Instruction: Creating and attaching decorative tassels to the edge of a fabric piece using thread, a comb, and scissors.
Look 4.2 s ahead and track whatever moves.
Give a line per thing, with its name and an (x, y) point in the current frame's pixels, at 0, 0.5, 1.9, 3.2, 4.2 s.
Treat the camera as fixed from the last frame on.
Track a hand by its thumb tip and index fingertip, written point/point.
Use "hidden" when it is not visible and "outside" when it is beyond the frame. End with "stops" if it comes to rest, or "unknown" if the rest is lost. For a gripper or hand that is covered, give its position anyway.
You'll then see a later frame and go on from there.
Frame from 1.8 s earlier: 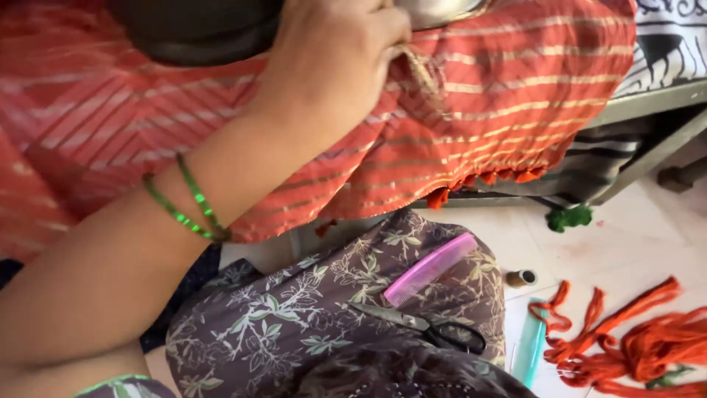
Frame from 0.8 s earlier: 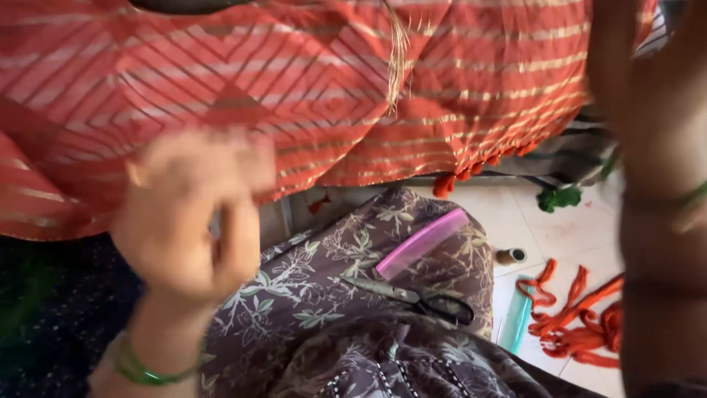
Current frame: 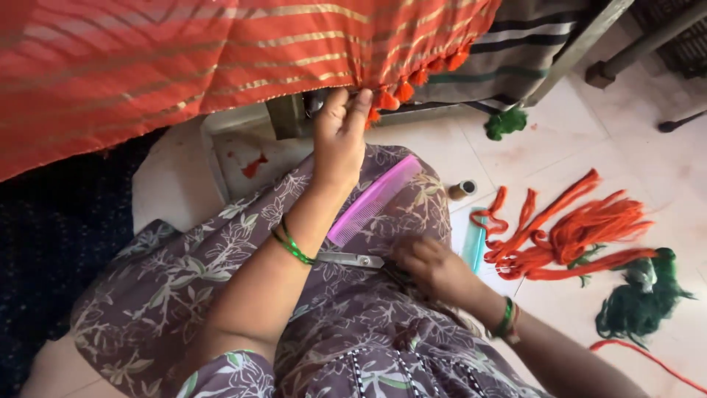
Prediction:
red fabric with gold stripes and tassels: (243, 55) (221, 58) (227, 48) (217, 49) (206, 51)
pink comb: (374, 200) (384, 213) (369, 179) stops
black-handled scissors: (378, 262) (378, 262) (374, 258) (516, 133) (448, 122)
left hand: (370, 89)/(381, 88) (367, 102)/(375, 102) (372, 91)/(371, 85) (362, 110)/(367, 107) (337, 128)/(343, 129)
right hand: (414, 274)/(393, 249) (397, 213)/(376, 208) (402, 253)/(379, 239) (531, 185)/(554, 156) (475, 161)/(481, 139)

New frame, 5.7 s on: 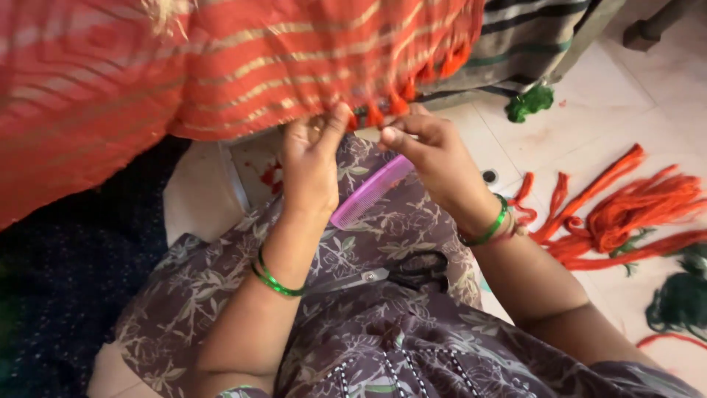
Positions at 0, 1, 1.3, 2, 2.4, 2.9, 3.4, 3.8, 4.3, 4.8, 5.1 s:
red fabric with gold stripes and tassels: (221, 72) (298, 84) (304, 84) (214, 75) (214, 79) (214, 94) stops
pink comb: (373, 190) (373, 190) (373, 190) (373, 190) (373, 190) (373, 190) (378, 178) (383, 176) (453, 144) (405, 166) (381, 189)
small orange thread bundle: (526, 210) (526, 210) (523, 198) (643, 227) (633, 223) (405, 217) (276, 164) (445, 109) (407, 179) (388, 199) (391, 185)
left hand: (342, 109)/(339, 97) (357, 109)/(348, 88) (347, 139)/(347, 125) (329, 73)/(361, 61) (385, 106)/(392, 93) (397, 200)/(403, 185) (272, 130)/(272, 128) (422, 76)/(423, 67) (374, 223)/(378, 223) (349, 229)/(351, 229) (354, 234)/(356, 234)
right hand: (387, 135)/(381, 140) (533, 237)/(534, 239) (509, 228)/(507, 226) (665, 213)/(662, 210) (657, 164)/(659, 156) (395, 189)/(392, 180) (403, 187)/(402, 162) (392, 188)/(384, 164) (481, 182)/(485, 183) (439, 192)/(439, 183) (430, 199)/(425, 186)

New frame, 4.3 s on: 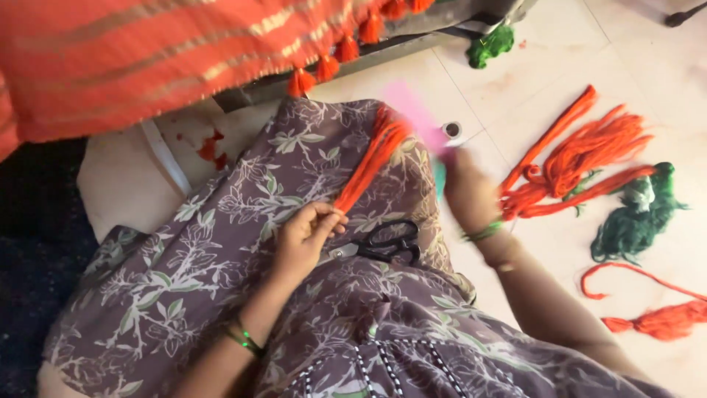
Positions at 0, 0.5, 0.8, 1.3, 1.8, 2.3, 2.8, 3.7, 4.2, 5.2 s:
pink comb: (418, 119) (366, 147) (340, 176) (378, 136) (367, 127) (369, 122) (384, 122) (449, 122) (305, 310) (305, 310)
small orange thread bundle: (369, 164) (349, 186) (351, 172) (348, 189) (344, 193) (341, 192) (345, 190) (327, 195) (346, 197) (397, 203)
left hand: (335, 217)/(339, 215) (307, 224)/(310, 224) (313, 230)/(315, 229) (306, 239)/(307, 237) (300, 247)/(301, 246) (297, 248)/(297, 247) (295, 247)/(295, 245) (263, 237)/(264, 231) (257, 158)/(264, 148) (393, 228)/(389, 227)
right hand: (448, 163)/(453, 164) (404, 175)/(404, 166) (395, 184)/(389, 171) (408, 168)/(403, 153) (405, 154)/(404, 138) (405, 151)/(406, 140) (418, 156)/(418, 150) (459, 157)/(458, 155) (322, 182)/(308, 150) (487, 96)/(470, 88)

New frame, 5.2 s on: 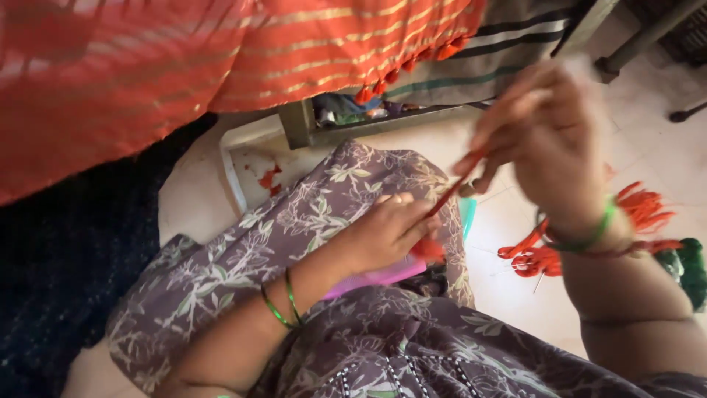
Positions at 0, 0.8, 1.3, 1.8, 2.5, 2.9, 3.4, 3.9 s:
red fabric with gold stripes and tassels: (221, 61) (238, 65) (232, 57) (232, 68) (226, 69) (219, 64) (217, 67) (210, 54)
small orange thread bundle: (440, 205) (447, 192) (482, 162) (552, 180) (387, 183) (381, 182) (375, 179) (362, 185)
left hand: (434, 226)/(430, 226) (350, 85)/(383, 82) (378, 151)/(374, 123) (349, 116)/(363, 116) (349, 154)/(352, 148) (345, 152)/(348, 147) (346, 151)/(345, 145) (353, 129)/(367, 139)
right hand: (527, 108)/(514, 101) (397, 214)/(395, 203) (581, 123)/(570, 126) (484, 148)/(475, 143) (388, 156)/(375, 155) (384, 151)/(374, 150) (384, 152)/(370, 153) (371, 152)/(366, 138)

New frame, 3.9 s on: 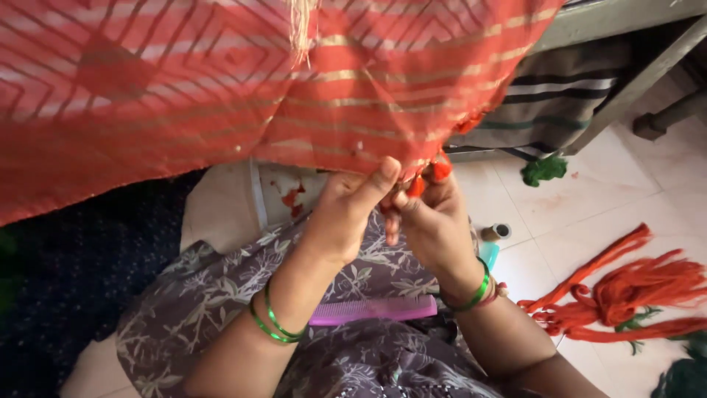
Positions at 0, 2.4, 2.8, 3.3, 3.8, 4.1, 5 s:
red fabric with gold stripes and tassels: (271, 88) (277, 104) (273, 92) (268, 95) (171, 159) (194, 152) (274, 104)
pink comb: (372, 311) (372, 311) (372, 311) (372, 311) (363, 297) (375, 297) (442, 201)
small orange thread bundle: (391, 221) (492, 215) (396, 182) (384, 183) (374, 180) (374, 182) (374, 191)
left hand: (392, 170)/(403, 180) (405, 179)/(407, 162) (395, 177)/(408, 182) (374, 162)/(378, 154) (382, 139)/(381, 144) (384, 146)/(389, 148) (386, 153)/(394, 158)

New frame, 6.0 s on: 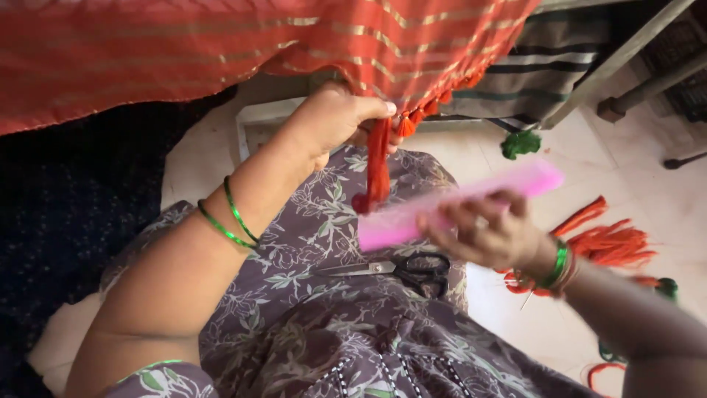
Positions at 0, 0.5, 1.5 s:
red fabric with gold stripes and tassels: (260, 44) (243, 26) (274, 22)
pink comb: (458, 207) (390, 245) (390, 245)
small orange thread bundle: (377, 166) (388, 125) hidden
left hand: (390, 107)/(398, 114) (389, 142)/(396, 148) (426, 109)/(417, 111)
right hand: (425, 217)/(421, 220) (410, 114)/(384, 102) unknown

